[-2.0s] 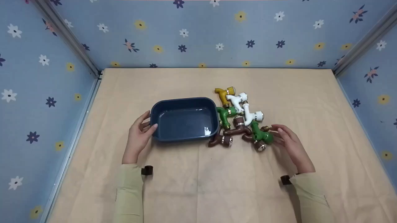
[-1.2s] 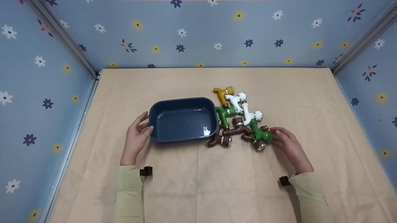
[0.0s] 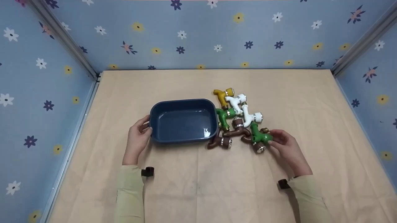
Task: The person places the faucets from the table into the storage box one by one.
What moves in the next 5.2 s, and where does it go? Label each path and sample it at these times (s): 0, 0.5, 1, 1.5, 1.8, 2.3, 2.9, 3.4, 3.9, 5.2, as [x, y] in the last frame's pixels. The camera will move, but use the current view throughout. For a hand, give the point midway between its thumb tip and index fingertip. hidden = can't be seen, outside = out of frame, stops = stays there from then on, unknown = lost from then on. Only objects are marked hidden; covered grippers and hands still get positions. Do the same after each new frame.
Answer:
green faucet: [259, 136] [259, 136] [259, 135] [259, 135] [259, 136] [259, 137] [258, 132] [252, 128] [235, 127] [214, 126]
right hand: [264, 134] [265, 133] [266, 133] [265, 133] [265, 134] [266, 134] [265, 130] [259, 126] [242, 124] [221, 121]

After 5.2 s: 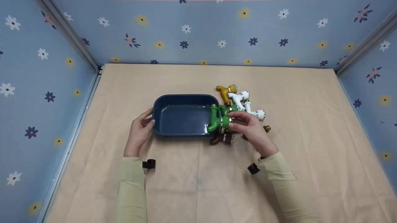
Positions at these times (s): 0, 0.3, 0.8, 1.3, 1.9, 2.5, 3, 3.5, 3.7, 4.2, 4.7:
green faucet: [217, 121] [213, 121] [206, 120] [202, 119] [199, 120] [197, 121] [196, 122] [194, 121] [193, 121] [191, 120] [187, 119]
right hand: [224, 117] [219, 117] [212, 115] [207, 114] [203, 114] [199, 114] [196, 115] [193, 114] [193, 114] [192, 114] [192, 107]

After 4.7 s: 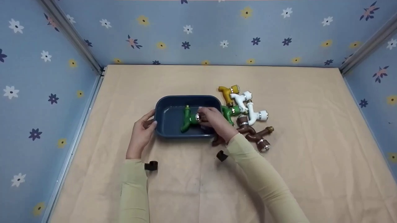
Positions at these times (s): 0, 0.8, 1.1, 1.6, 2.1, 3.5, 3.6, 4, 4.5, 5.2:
green faucet: [189, 120] [178, 121] stops
right hand: [194, 108] [185, 107] [186, 108] [186, 108] [189, 106] [208, 105] [211, 105] [219, 106] [232, 107] [247, 110]

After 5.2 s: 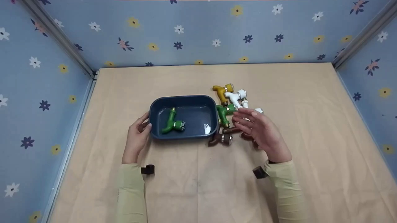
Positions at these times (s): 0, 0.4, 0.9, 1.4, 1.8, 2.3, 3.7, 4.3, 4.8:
brown faucet: [256, 142] [256, 142] [256, 142] [256, 142] [256, 142] [256, 142] [253, 134] stops
right hand: [241, 109] [248, 111] [260, 115] [269, 121] [272, 124] [268, 130] [257, 136] [255, 138] [255, 138]

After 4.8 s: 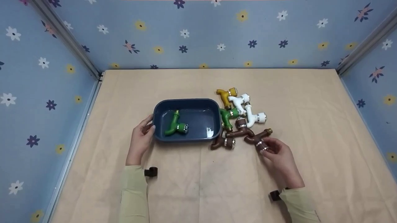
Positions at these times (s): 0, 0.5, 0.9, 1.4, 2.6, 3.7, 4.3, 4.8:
brown faucet: [259, 139] [260, 139] [260, 139] [260, 141] [263, 145] [257, 140] [251, 137] [244, 134]
right hand: [258, 143] [259, 142] [260, 141] [262, 142] [270, 145] [265, 140] [257, 137] [251, 133]

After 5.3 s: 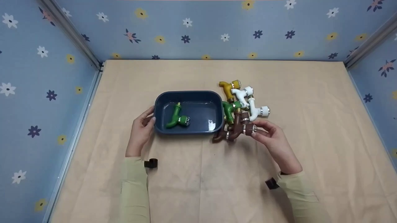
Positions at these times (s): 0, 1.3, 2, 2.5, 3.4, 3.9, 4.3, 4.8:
brown faucet: [240, 127] [224, 121] [218, 116] [214, 116] [204, 117] [199, 118] [198, 119] [195, 119]
right hand: [247, 126] [230, 116] [224, 112] [219, 111] [209, 111] [203, 113] [201, 114] [197, 114]

